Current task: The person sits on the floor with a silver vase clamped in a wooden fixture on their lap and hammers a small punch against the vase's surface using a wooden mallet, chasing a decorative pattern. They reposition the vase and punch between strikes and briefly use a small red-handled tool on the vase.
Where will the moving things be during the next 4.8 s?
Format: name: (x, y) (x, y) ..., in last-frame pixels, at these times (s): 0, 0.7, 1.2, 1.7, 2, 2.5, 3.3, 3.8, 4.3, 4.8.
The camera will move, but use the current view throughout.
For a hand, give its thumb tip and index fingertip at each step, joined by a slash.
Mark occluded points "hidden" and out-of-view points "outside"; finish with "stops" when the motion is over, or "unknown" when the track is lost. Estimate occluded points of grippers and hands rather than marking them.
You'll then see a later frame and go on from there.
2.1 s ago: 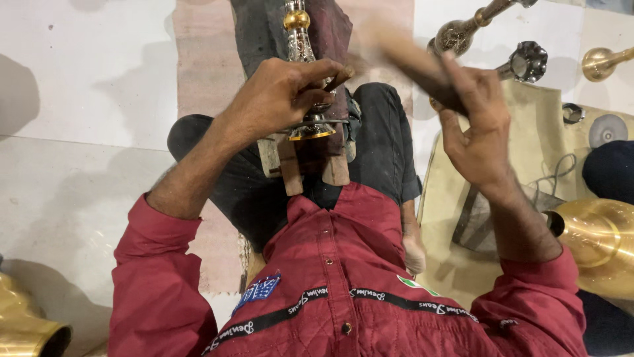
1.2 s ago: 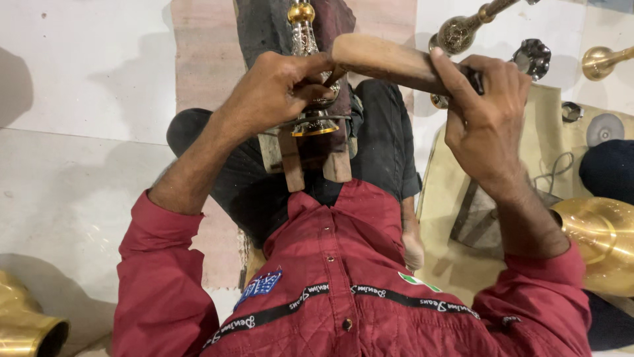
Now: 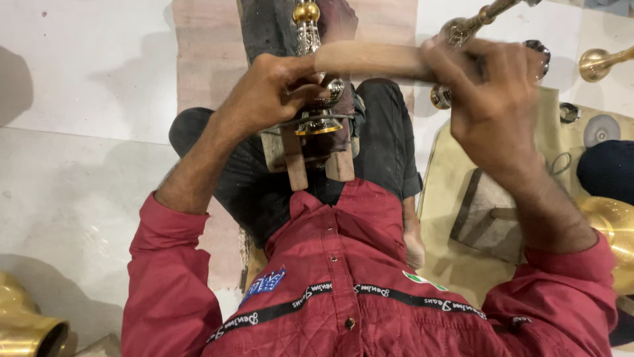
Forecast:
wooden mallet stick: (396, 61) (448, 40) (441, 40) (440, 36) (390, 51) (379, 46) (385, 51) (390, 47) (374, 53) (371, 47)
left hand: (323, 93)/(335, 66) (319, 96)/(326, 73) (316, 94)/(322, 76) (314, 92)/(323, 73) (311, 89)/(320, 71) (311, 93)/(318, 74) (313, 93)/(316, 87) (312, 92)/(319, 80) stops
right hand: (452, 90)/(449, 47) (453, 82)/(441, 39) (452, 81)/(432, 40) (449, 72)/(429, 36) (441, 79)/(428, 30) (442, 76)/(420, 28) (443, 76)/(413, 30) (447, 69)/(415, 29) (445, 61)/(415, 35) (453, 62)/(401, 32)

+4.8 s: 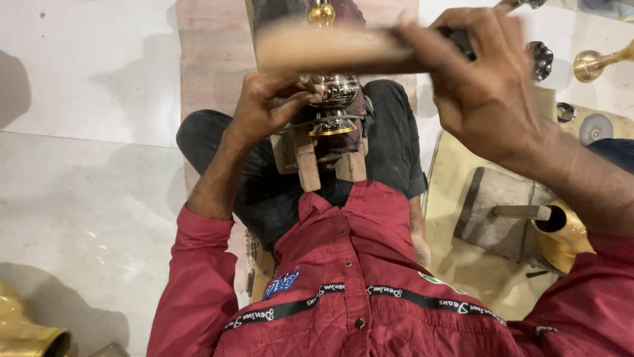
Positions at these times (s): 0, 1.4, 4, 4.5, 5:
wooden mallet stick: (371, 49) (366, 60) (394, 115) (401, 88) (378, 89)
small red-tipped punch: (309, 84) hidden outside (298, 40) (314, 62)
engraved silver vase with gold bands: (333, 84) (333, 84) (311, 66) (314, 56) (314, 56)
left hand: (312, 96)/(316, 82) (307, 96)/(311, 86) (279, 6)/(284, 2) (310, 37)/(302, 19) (321, 82)/(323, 54)
right hand: (452, 64)/(402, 34) (442, 66)/(401, 42) (379, 132)/(379, 123) (385, 134)/(397, 109) (387, 130)/(403, 89)

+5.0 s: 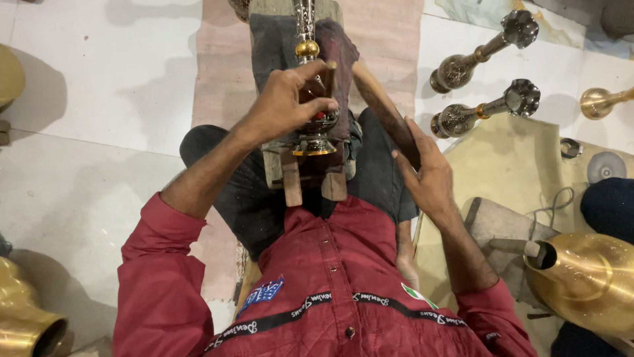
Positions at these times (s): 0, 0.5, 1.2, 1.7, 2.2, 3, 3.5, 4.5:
wooden mallet stick: (388, 114) (380, 121) (410, 87) (413, 91) (434, 87) (393, 96) (394, 97) (433, 89)
small red-tipped punch: (327, 85) (343, 99) (340, 100) (340, 104) stops
left hand: (332, 104)/(335, 79) (338, 116)/(347, 83) (334, 115)/(351, 89) (336, 117)/(349, 90) (337, 119)/(354, 90) (340, 120)/(350, 94) stops
right hand: (396, 154)/(413, 115) (404, 154)/(400, 115) (427, 127)/(439, 84) (427, 127)/(436, 85) (431, 133)/(445, 89) (432, 133)/(440, 91) (429, 131)/(438, 90) (434, 129)/(445, 88)

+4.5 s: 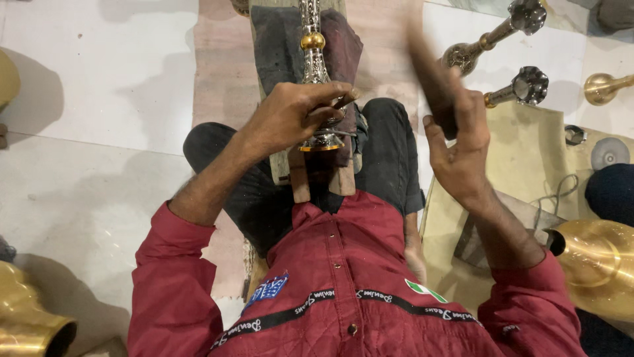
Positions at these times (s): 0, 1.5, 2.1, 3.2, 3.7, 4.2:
wooden mallet stick: (434, 79) (384, 85) (415, 66) (401, 66) (391, 65) (385, 77)
left hand: (339, 117)/(350, 90) (336, 113)/(346, 90) (336, 112)/(346, 88) (331, 109)/(337, 89) (332, 108)/(341, 86) (329, 108)/(338, 92)
right hand: (435, 120)/(446, 78) (436, 117)/(429, 76) (432, 116)/(425, 72) (437, 105)/(424, 71) (435, 104)/(424, 64) (441, 97)/(426, 60)

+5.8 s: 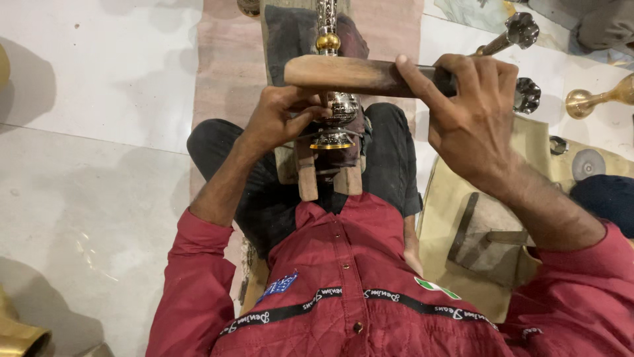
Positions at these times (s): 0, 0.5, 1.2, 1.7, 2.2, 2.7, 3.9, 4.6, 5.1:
wooden mallet stick: (376, 77) (369, 80) (366, 76) (370, 61) (369, 64) (401, 102) (327, 153) (386, 98) (381, 97)
small red-tipped punch: (324, 100) (323, 102) (324, 99) (324, 95) (324, 96) (272, 43) outside (312, 85) (336, 90)
engraved silver vase with gold bands: (335, 101) (335, 101) (335, 101) (335, 101) (335, 101) (335, 101) (315, 78) (321, 73) (321, 73)
left hand: (319, 112)/(325, 98) (320, 112)/(326, 98) (318, 111)/(329, 93) (323, 112)/(331, 92) (324, 111)/(329, 94) (277, 37)/(279, 35) outside (325, 96)/(325, 69) (335, 109)/(343, 80)
right hand: (427, 98)/(406, 65) (429, 103)/(407, 64) (429, 102)/(409, 65) (428, 93)/(405, 59) (428, 95)/(406, 61) (404, 139)/(412, 121) (341, 163)/(342, 149) (386, 147)/(407, 111) (391, 142)/(407, 124)

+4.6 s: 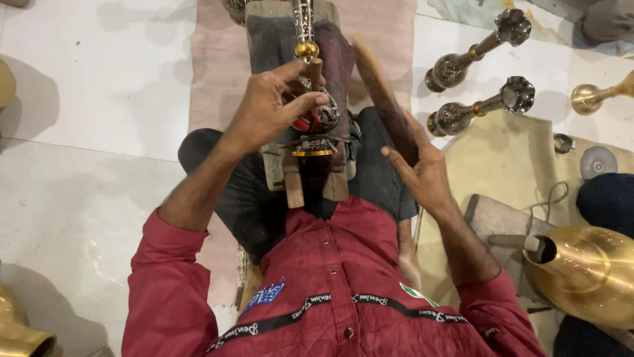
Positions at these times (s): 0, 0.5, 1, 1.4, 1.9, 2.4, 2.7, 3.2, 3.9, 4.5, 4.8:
wooden mallet stick: (386, 99) (382, 99) (409, 75) (410, 80) (378, 93) (380, 92) (426, 79) (427, 75) (423, 74) (407, 76) (371, 86)
small red-tipped punch: (310, 89) (335, 94) (343, 98) (344, 104) stops
left hand: (323, 101)/(323, 74) (335, 112)/(342, 83) (336, 111)/(347, 86) (336, 118)/(353, 92) stops
right hand: (388, 149)/(409, 112) (394, 144)/(410, 125) (406, 124)/(422, 116) (407, 115)/(425, 110) (411, 117)/(421, 109) (411, 122)/(419, 110) (415, 117)/(424, 110) (411, 116)/(421, 108) (413, 107)/(424, 97) stops

